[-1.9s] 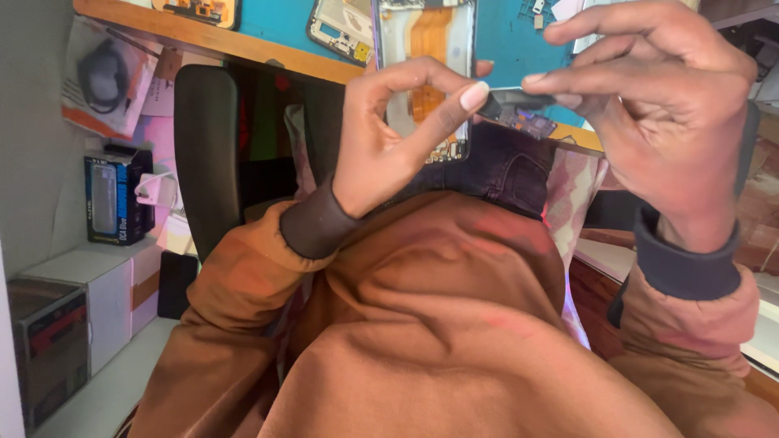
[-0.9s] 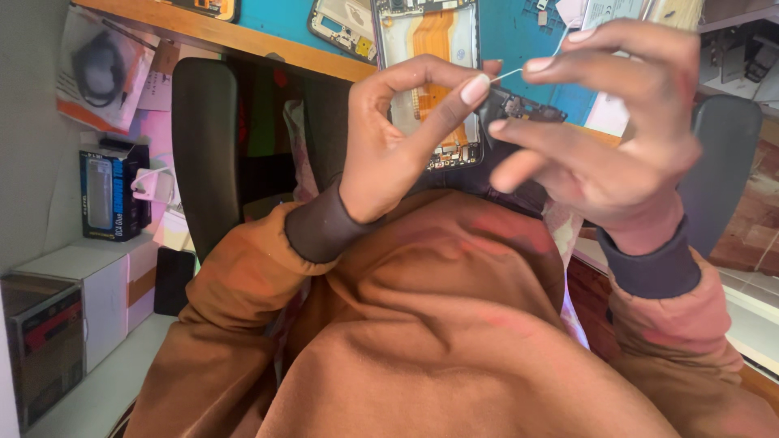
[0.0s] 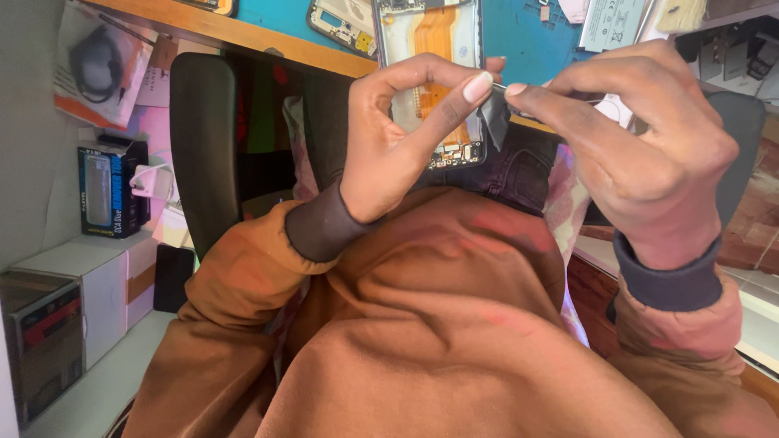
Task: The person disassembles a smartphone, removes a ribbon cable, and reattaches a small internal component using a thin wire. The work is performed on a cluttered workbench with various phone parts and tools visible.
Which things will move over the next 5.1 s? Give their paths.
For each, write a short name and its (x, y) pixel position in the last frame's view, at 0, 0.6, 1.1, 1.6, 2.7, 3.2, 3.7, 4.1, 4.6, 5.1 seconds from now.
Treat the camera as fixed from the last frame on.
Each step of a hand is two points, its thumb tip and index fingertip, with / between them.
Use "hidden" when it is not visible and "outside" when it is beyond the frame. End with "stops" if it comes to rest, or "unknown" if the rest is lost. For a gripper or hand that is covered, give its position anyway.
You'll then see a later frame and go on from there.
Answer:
opened smartphone with orange ribbon cable: (431, 54) (429, 53) (422, 51) (415, 47) (434, 47) (441, 51) (441, 49) (447, 53) (439, 48) (433, 44)
small black phone component with thin white wire: (503, 116) (498, 112) (494, 111) (492, 105) (485, 132) (463, 157) (610, 30) (533, 17) (527, 11) (521, 3)
left hand: (479, 94)/(487, 92) (477, 88)/(483, 90) (475, 83)/(481, 88) (470, 78)/(476, 83) (345, 48)/outside (351, 49)/outside (371, 43)/outside (397, 53)/outside (396, 69)/outside (393, 68)/outside
right hand: (554, 118)/(530, 97) (567, 109)/(523, 86) (561, 112)/(518, 87) (548, 97)/(516, 80) (512, 121)/(504, 104) (480, 150)/(470, 130) (625, 51)/(622, 41) (555, 23)/(557, 9) unknown

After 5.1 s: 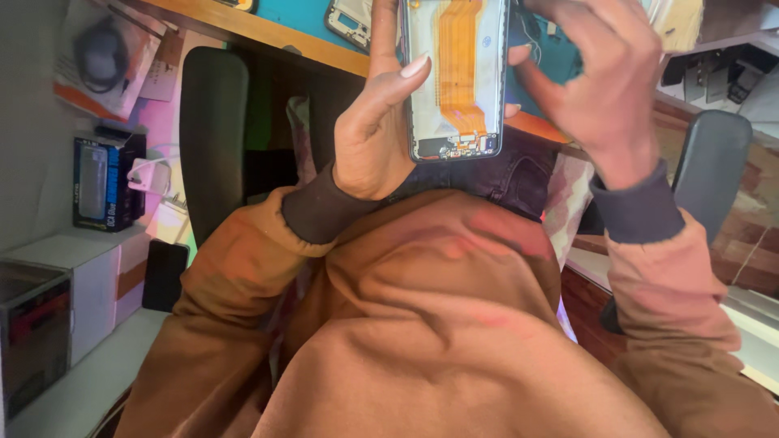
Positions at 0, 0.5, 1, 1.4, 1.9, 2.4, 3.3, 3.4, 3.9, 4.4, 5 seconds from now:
opened smartphone with orange ribbon cable: (455, 46) (440, 26) outside outside outside outside outside outside (472, 4) (465, 17) (496, 38)
left hand: (419, 66)/outside (407, 43)/outside outside outside outside outside (452, 100)/outside (459, 110)/outside (489, 87)/outside (468, 73)/outside (488, 146)/outside
right hand: (533, 52)/(540, 19) (553, 82)/(563, 74) (675, 32)/(689, 9) (584, 50)/outside (608, 12)/outside outside (526, 96)/(494, 75) (531, 103)/(499, 76) (507, 123)/(506, 93) (524, 93)/(518, 47) (529, 85)/(537, 50)

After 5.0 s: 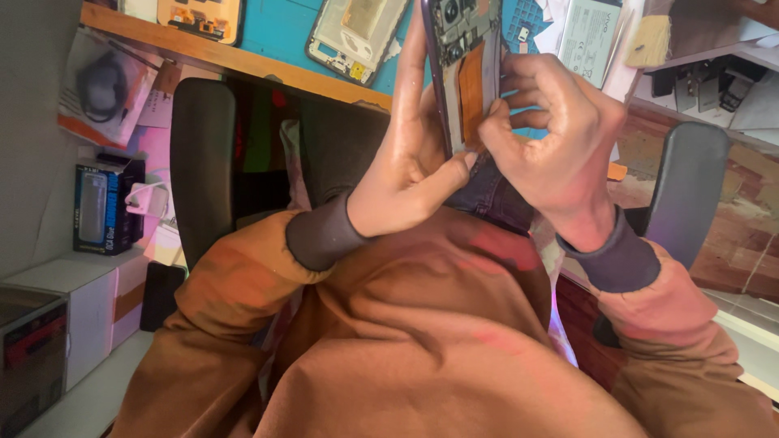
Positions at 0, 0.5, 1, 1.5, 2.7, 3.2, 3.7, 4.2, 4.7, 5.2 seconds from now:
opened smartphone with orange ribbon cable: (467, 63) (495, 83) (483, 108) (453, 116) (401, 78) (393, 62) (404, 61) (391, 47) (397, 52) (407, 47)
left hand: (465, 162)/(416, 20) (476, 173)/(459, 29) (488, 138)/(451, 28) (480, 105)/(421, 46) (425, 18)/outside outside outside outside outside outside
right hand: (502, 104)/(506, 73) (527, 91)/(556, 17) (519, 87)/(539, 36) (494, 105)/(518, 55) outside unknown

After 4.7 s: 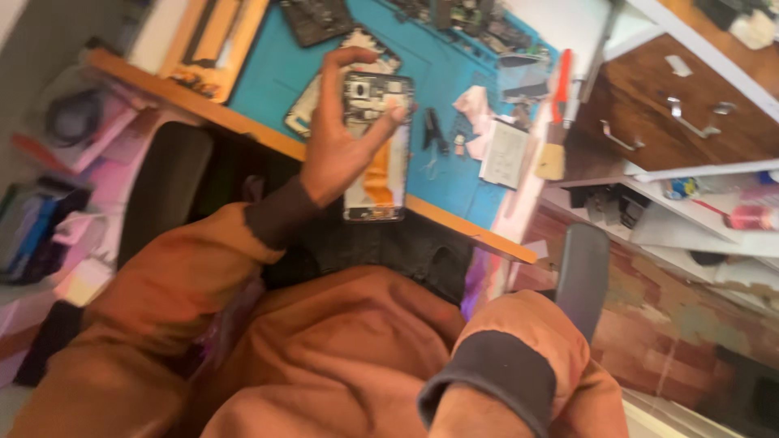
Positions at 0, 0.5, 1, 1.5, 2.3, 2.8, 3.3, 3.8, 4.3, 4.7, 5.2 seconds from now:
opened smartphone with orange ribbon cable: (376, 147) (384, 145) (381, 146) (387, 151) (390, 151) (379, 153) (413, 165) (440, 208) (445, 220) (457, 228) (445, 231)
black smartphone with intact screen: hidden hidden hidden (10, 231) outside outside hidden hidden hidden hidden hidden
left hand: (402, 111)/(374, 60) (405, 107)/(377, 62) (404, 109)/(377, 57) (409, 110)/(387, 60) (412, 110)/(391, 62) (394, 110)/(376, 69) (393, 132)/(393, 87) (429, 214)/(448, 151) (438, 232)/(458, 168) (442, 229)/(467, 180) (474, 225)/(451, 168)
right hand: (498, 304)/(512, 245) (462, 336)/(475, 271) (371, 311)/(384, 237) outside/(5, 129) outside (419, 77)/(408, 50) (445, 225)/(451, 189) (445, 231)/(455, 217) (449, 217)/(460, 214) (472, 220)/(485, 183) (475, 220)/(485, 196)

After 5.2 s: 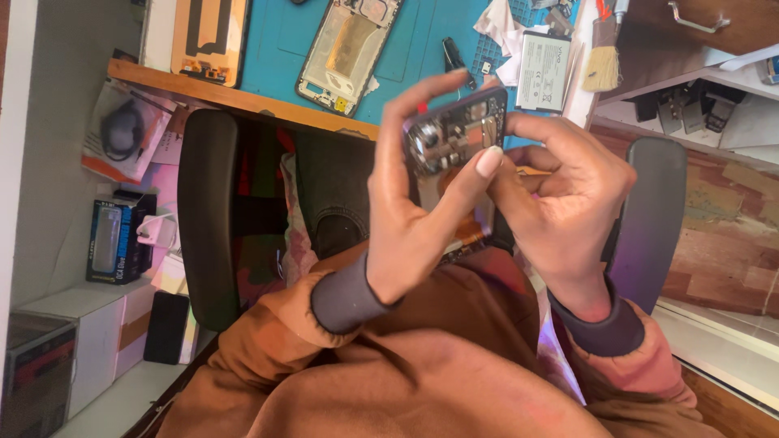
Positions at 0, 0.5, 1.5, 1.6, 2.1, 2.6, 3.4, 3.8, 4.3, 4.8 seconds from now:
opened smartphone with orange ribbon cable: (458, 173) (452, 172) (449, 174) (449, 175) (448, 175) (445, 177) (447, 182) stops
left hand: (486, 159)/(449, 95) (482, 151)/(438, 99) (477, 165)/(436, 92) (477, 165)/(436, 92) (481, 159)/(438, 96) (479, 164)/(434, 103) (479, 169)/(442, 103) stops
right hand: (494, 153)/(502, 122) (496, 158)/(499, 131) (495, 164)/(501, 142) (496, 163)/(501, 142) (491, 155)/(497, 136) (490, 166)/(493, 137) (529, 133)/(523, 123) (518, 154)/(521, 141) (523, 147)/(526, 134) (514, 141)/(524, 133)

